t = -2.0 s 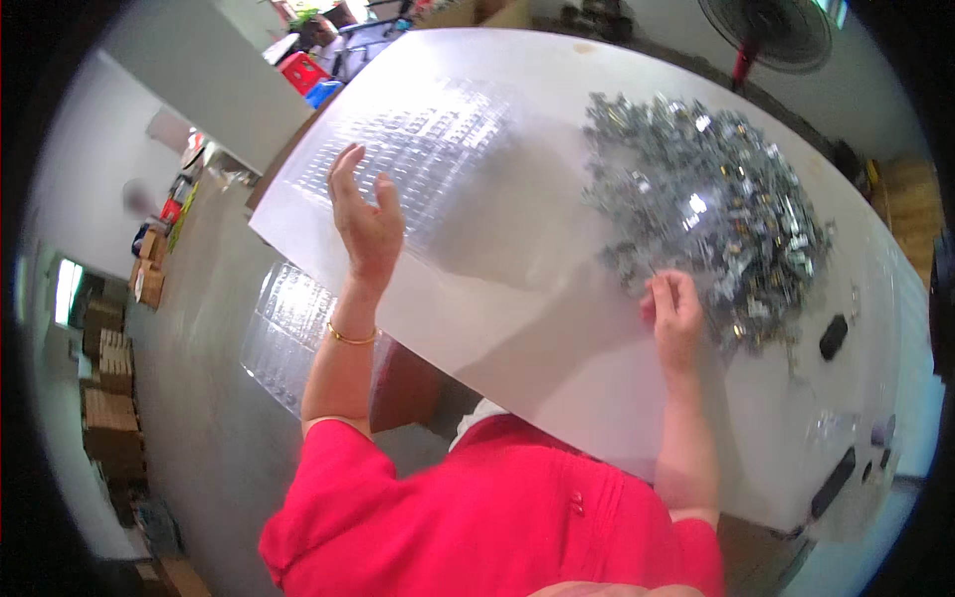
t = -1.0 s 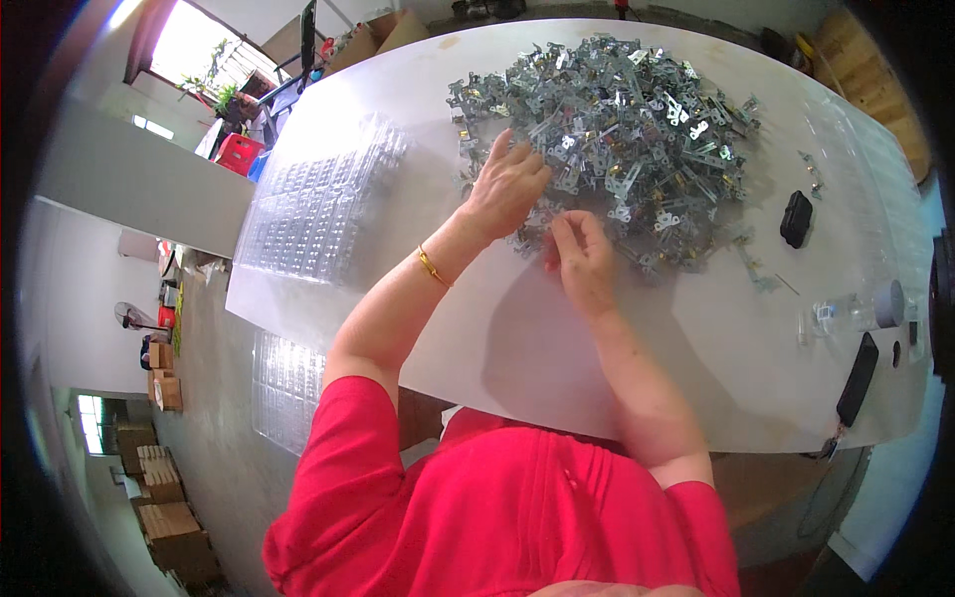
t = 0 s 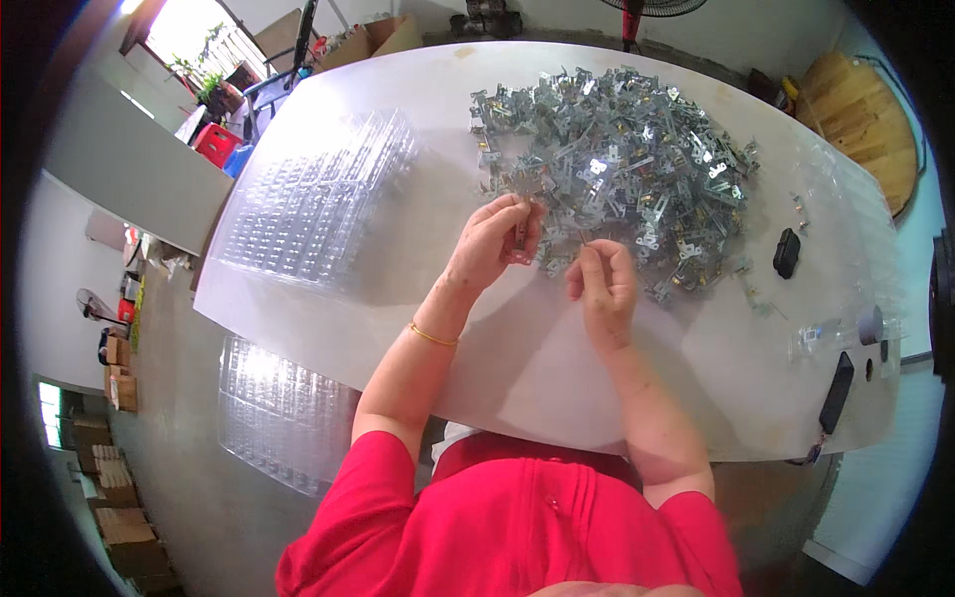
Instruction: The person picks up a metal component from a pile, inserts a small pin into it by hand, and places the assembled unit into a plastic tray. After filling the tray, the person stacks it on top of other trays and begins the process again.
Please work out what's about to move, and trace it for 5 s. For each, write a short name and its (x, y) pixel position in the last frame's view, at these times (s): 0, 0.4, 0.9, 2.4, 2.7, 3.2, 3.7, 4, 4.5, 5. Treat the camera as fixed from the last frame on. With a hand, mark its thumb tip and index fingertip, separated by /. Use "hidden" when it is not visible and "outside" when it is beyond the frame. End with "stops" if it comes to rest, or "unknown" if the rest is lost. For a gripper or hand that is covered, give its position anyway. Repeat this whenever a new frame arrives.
thin metal pin: (580, 243) (556, 237) (563, 248) (569, 247) (586, 239) (567, 242) (562, 244) (563, 246) (571, 247) (580, 239)
silver metal component: (522, 230) (540, 223) (544, 235) (564, 251) (553, 246) (547, 237) (542, 238) (548, 250) (562, 256) (562, 251)
left hand: (522, 202)/(540, 209) (539, 224)/(547, 232) (539, 235)/(540, 232) (551, 260)/(557, 252) (546, 245)/(549, 241) (538, 237)/(545, 238) (534, 240)/(537, 236) (537, 243)/(540, 236) (547, 255)/(556, 249) (552, 255)/(555, 257)
right hand: (586, 252)/(585, 250) (564, 247)/(562, 247) (569, 254)/(566, 255) (577, 252)/(580, 251) (599, 244)/(598, 244) (574, 248)/(570, 252) (570, 251)/(567, 256) (571, 251)/(569, 256) (582, 252)/(573, 251) (590, 247)/(589, 245)

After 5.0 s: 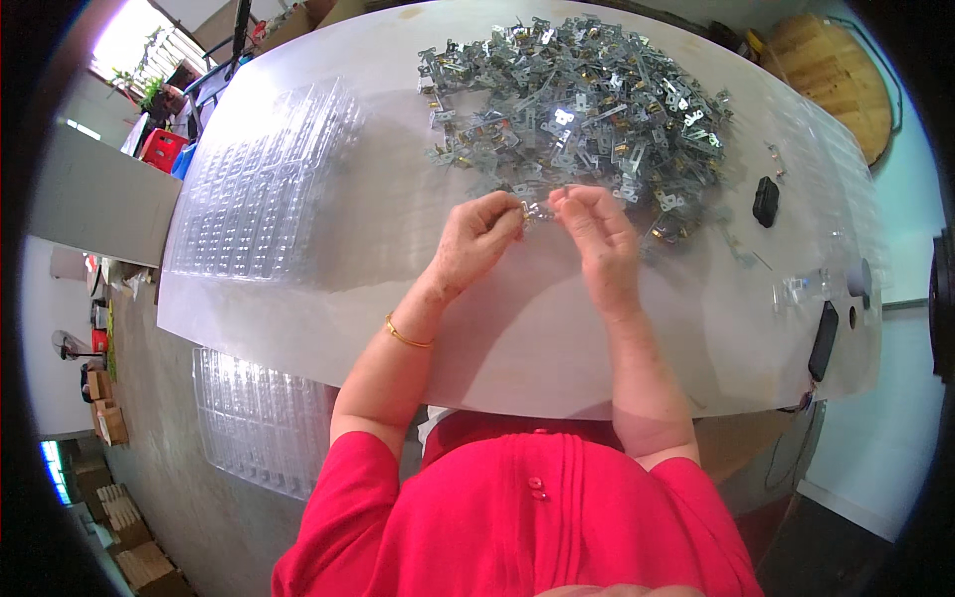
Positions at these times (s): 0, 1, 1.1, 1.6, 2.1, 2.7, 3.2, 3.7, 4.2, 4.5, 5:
thin metal pin: (554, 197) (573, 194) (564, 196) (534, 202) (534, 207) (534, 209) (560, 195) (537, 202) (536, 208) (539, 213) (545, 207)
silver metal component: (534, 210) (537, 202) (525, 196) (513, 209) (521, 207) (527, 211) (522, 213) (508, 205) (512, 203) (531, 220) (543, 230)
left hand: (523, 216)/(526, 217) (513, 212)/(534, 183) (509, 203)/(528, 183) (505, 192)/(523, 209) (515, 198)/(526, 217) (528, 220)/(519, 222) (522, 208)/(527, 225) (503, 190)/(519, 211) (506, 197)/(515, 215) (521, 214)/(521, 232) (538, 244)/(528, 246)
right hand: (566, 204)/(564, 202) (594, 192)/(584, 193) (582, 197)/(573, 198) (544, 214)/(542, 217) (542, 216)/(541, 219) (541, 217)/(545, 215) (571, 198)/(568, 202) (548, 209)/(545, 217) (545, 213)/(544, 219) (550, 212)/(538, 215) (552, 209)/(550, 208)

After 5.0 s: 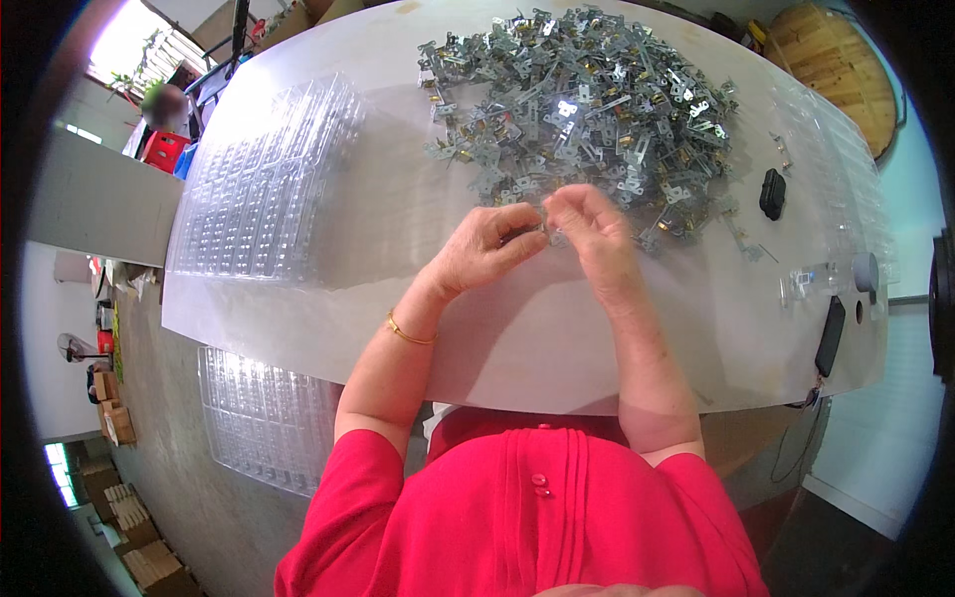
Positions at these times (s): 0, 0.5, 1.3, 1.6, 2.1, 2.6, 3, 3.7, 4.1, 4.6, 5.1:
thin metal pin: (546, 200) (552, 195) (541, 194) (540, 201) (545, 209) (538, 200) (503, 216) (503, 224) (504, 228) (516, 224) (528, 226)
silver metal component: (545, 224) (541, 204) (528, 191) (526, 192) (539, 194) (497, 173) (421, 210) (431, 212) (433, 222) (291, 208) (166, 221)
left hand: (540, 238)/(530, 240) (539, 221)/(526, 216) (524, 213)/(525, 168) (527, 214)/(526, 166) (535, 226)/(537, 175) (504, 198)/(500, 158) (426, 215)/(421, 209) (427, 226)/(418, 222) (426, 240)/(417, 237) (297, 222)/(290, 214) (165, 232)/(164, 234)
right hand: (554, 202)/(551, 202) (557, 196)/(556, 198) (552, 204)/(553, 197) (554, 210)/(553, 200) (555, 213)/(558, 208) (550, 209)/(558, 206) (522, 226)/(527, 222) (516, 231)/(519, 228) (519, 233)/(520, 229) (527, 229)/(529, 226) (539, 234)/(538, 231)

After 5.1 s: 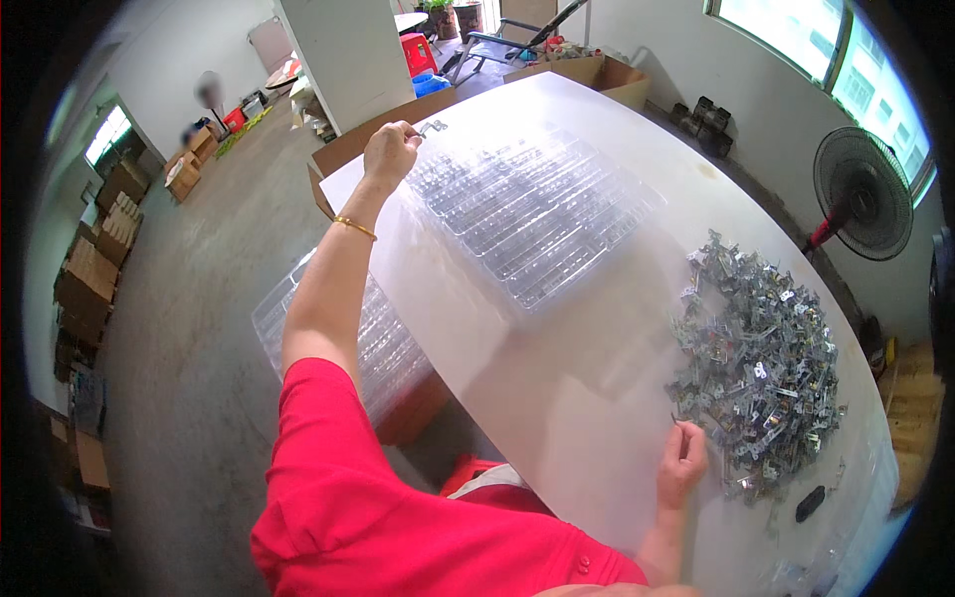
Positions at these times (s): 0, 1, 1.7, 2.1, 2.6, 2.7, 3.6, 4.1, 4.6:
thin metal pin: (675, 419) (673, 427) (701, 426) (719, 425) (721, 422) (718, 420) (712, 417) stops
silver metal component: (427, 130) (434, 158) hidden hidden hidden hidden hidden hidden hidden
silver metal component: hidden hidden hidden hidden hidden hidden (703, 308) (694, 313) (643, 330)
left hand: (418, 136)/(414, 136) (428, 158)/(421, 155) (592, 279)/(601, 274) (667, 422)/(677, 411) (681, 365)/(689, 340) (678, 342)/(680, 317) (703, 298)/(704, 297) (686, 296)/(685, 302) (647, 312)/(651, 316)
right hand: (677, 430)/(677, 427) (674, 437)/(677, 435) (696, 431)/(696, 430) (724, 430)/(717, 431) (726, 426)/(719, 427) (724, 424)/(716, 427) (716, 422)/(709, 422) stops

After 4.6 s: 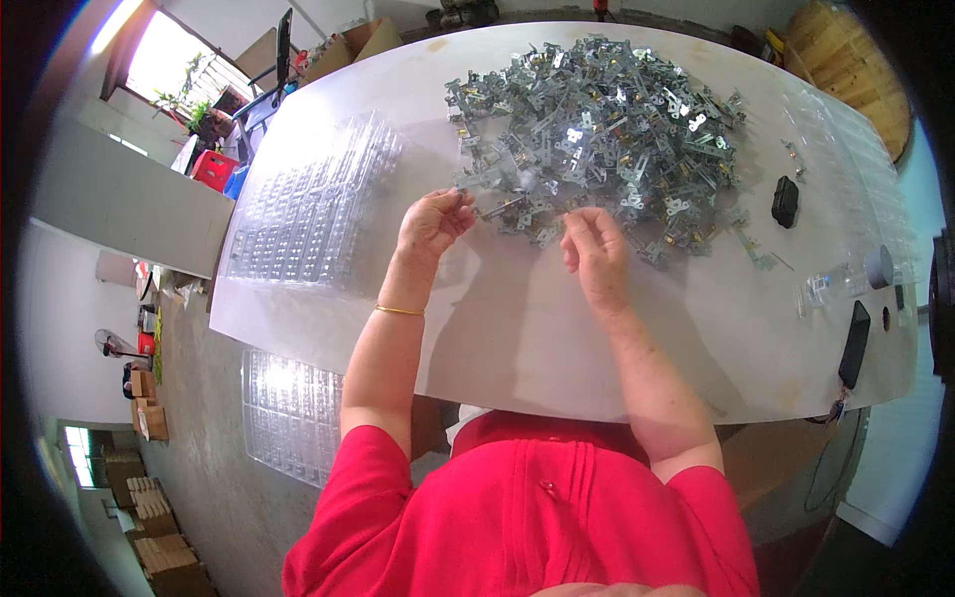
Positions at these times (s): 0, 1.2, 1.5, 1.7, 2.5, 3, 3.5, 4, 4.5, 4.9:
silver metal component: (463, 204) (508, 259) (536, 240) (553, 234) (525, 249) (536, 223) (536, 227) (542, 230) (547, 236) (530, 228)
left hand: (452, 190)/(458, 190) (501, 231)/(506, 237) (545, 236)/(531, 214) (548, 250)/(540, 240) (525, 219)/(538, 235) (522, 213)/(536, 234) (525, 219)/(535, 240) (532, 227)/(531, 236) (547, 244)/(539, 240) (514, 215)/(530, 238)
right hand: (572, 216)/(569, 221) (576, 213)/(576, 209) (579, 213)/(580, 210) (580, 213)/(582, 212) (585, 212)/(584, 214) (561, 232)/(561, 233) (557, 237)/(558, 237) (555, 237)/(561, 226) (555, 234)/(559, 227) (569, 224)/(568, 225)

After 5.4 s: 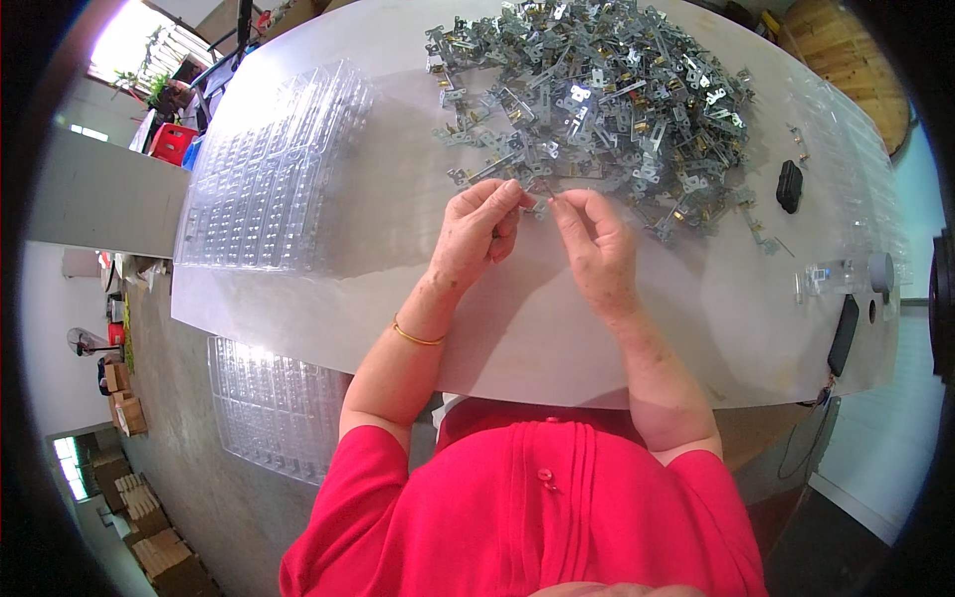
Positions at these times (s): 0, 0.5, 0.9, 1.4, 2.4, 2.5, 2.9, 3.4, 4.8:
thin metal pin: (546, 196) (552, 202) (553, 200) (584, 182) (576, 187) (565, 192) (547, 195) (544, 198) (549, 191)
silver metal component: (530, 194) (539, 201) (552, 212) (552, 227) (532, 187) (520, 185) (522, 206) stops
left hand: (510, 180)/(527, 204) (525, 196)/(526, 212) (537, 206)/(533, 215) (549, 225)/(547, 239) (521, 198)/(530, 160) (508, 188)/(523, 158) (507, 183)/(532, 190) (517, 190)/(534, 201) (506, 181)/(532, 195)
right hand: (558, 205)/(558, 206) (559, 206)/(560, 209) (563, 207)/(548, 204) (588, 191)/(578, 192) (595, 188)/(584, 183) (584, 191)/(573, 187) (560, 207)/(552, 200) stops

